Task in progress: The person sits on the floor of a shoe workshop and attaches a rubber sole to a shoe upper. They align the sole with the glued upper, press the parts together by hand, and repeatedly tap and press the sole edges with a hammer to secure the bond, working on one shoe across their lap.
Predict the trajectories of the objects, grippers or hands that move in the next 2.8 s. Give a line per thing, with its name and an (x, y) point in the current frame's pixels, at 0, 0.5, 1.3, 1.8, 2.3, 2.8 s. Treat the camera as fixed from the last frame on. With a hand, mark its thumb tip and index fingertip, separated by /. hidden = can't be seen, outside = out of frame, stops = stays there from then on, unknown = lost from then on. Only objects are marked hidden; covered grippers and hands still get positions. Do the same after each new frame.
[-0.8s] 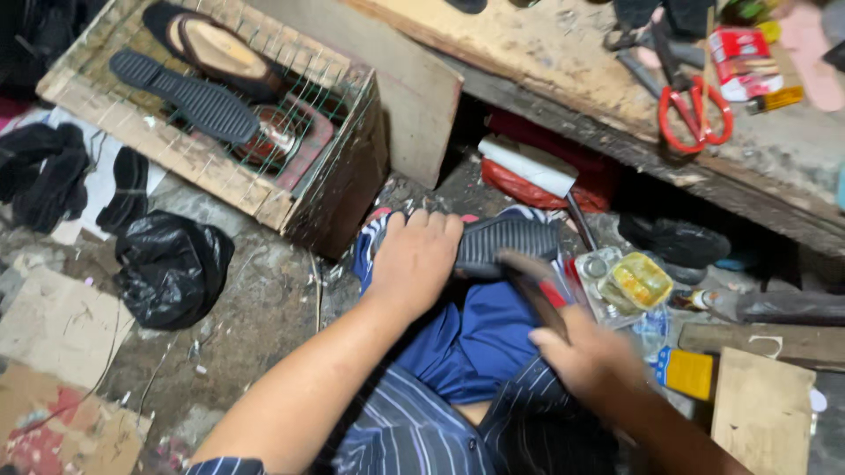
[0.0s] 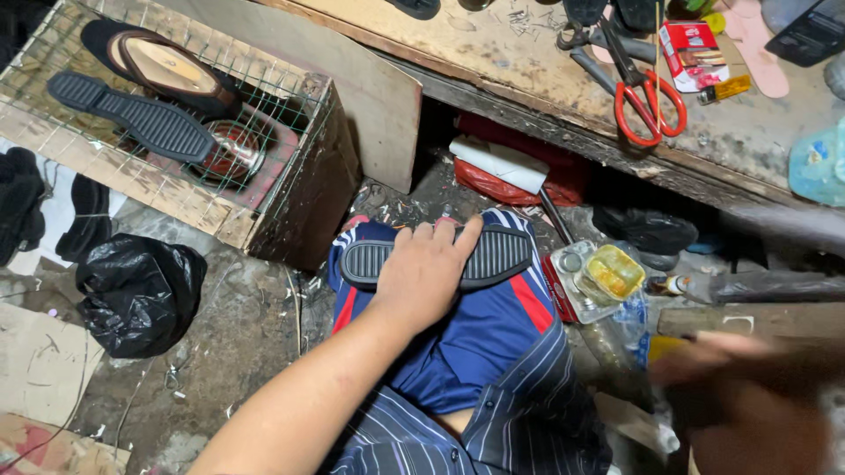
metal hammer: (792, 251) (714, 287) (675, 257) (665, 263) hidden hidden
left hand: (446, 266)/(475, 216) (451, 265)/(475, 221) (400, 246)/(370, 212) (392, 273)/(371, 245) (377, 255)/(382, 239) (406, 296)/(386, 245)
right hand: (617, 337)/(622, 334) (611, 328)/(604, 318) (547, 352)/(539, 330) (563, 355)/(559, 331) (529, 368)/(527, 343) (531, 353)/(537, 344)

